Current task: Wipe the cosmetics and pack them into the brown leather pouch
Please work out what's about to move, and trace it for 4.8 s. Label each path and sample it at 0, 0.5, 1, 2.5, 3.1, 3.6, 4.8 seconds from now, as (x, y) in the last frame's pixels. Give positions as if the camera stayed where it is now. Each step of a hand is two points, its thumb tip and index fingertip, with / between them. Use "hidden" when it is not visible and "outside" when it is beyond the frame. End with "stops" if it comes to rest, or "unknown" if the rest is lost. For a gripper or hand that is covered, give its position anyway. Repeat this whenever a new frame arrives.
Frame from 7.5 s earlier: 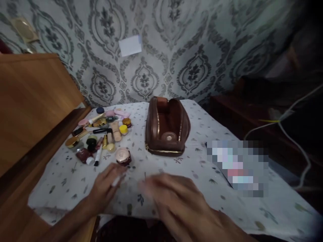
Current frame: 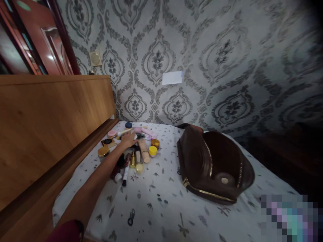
frosted jar with gold lid: hidden (147, 150) (168, 190) (154, 202) (160, 197) (166, 192) (170, 194)
white wipe: (134, 136) (139, 142) (166, 177) (153, 182) (166, 216) (149, 180) (154, 191)
left hand: (138, 137)/(137, 134) (148, 144)/(149, 139) (178, 176)/(174, 178) (158, 178)/(159, 183) (166, 212)/(170, 199) (152, 177)/(158, 171) (157, 186)/(162, 177)

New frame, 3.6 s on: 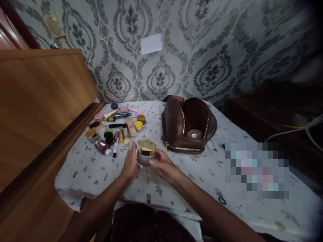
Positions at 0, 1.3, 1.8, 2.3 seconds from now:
frosted jar with gold lid: (146, 153) (151, 154) (152, 165) (193, 136)
white wipe: (134, 147) (138, 155) (145, 161) (154, 168)
left hand: (135, 144)/(142, 140) (140, 150)/(145, 143) unknown
right hand: (150, 161)/(144, 149) (141, 165)/(150, 141) (144, 177)/(147, 151) (179, 143)/(190, 118)

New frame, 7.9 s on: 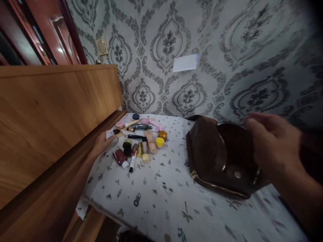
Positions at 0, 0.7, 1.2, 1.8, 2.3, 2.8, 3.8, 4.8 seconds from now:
frosted jar with gold lid: (113, 141) (143, 157) (177, 176) (181, 179) (168, 190) (184, 181) (175, 183) (174, 177)
white wipe: (109, 134) (175, 178) (164, 181) (176, 184) (172, 180) (167, 184) (160, 180) (162, 172)
left hand: (117, 135)/(115, 132) (180, 184)/(185, 171) (171, 164)/(175, 163) (178, 190)/(195, 184) (183, 178)/(181, 173) (174, 171)/(173, 165) (173, 181)/(169, 168) (168, 159)/(170, 159)
right hand: (244, 117)/(241, 114) (166, 186)/(168, 170) (170, 182)/(173, 167) (172, 188)/(169, 169) (164, 199)/(166, 175) (185, 199)/(178, 169) (188, 180)/(175, 173) (185, 175)/(175, 168)

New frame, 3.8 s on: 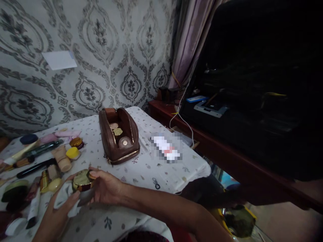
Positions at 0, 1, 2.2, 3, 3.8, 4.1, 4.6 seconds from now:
frosted jar with gold lid: (84, 186) (78, 182) (80, 179) (84, 171) (71, 192) (80, 172) (80, 183)
white wipe: (67, 198) (61, 190) (63, 193) (72, 189) (65, 177) (73, 189) (67, 186)
left hand: (80, 187)/(79, 175) (60, 172)/(73, 167) (61, 177)/(67, 171) (68, 198)/(80, 188) (52, 193)/(74, 181) (66, 208)/(84, 197) (63, 190)/(73, 183)
right hand: (89, 175)/(81, 177) (84, 173)/(80, 171) (77, 183)/(81, 173) (93, 162)/(84, 171) (73, 198)/(77, 184) (88, 172)/(85, 172) (89, 188)/(87, 168)

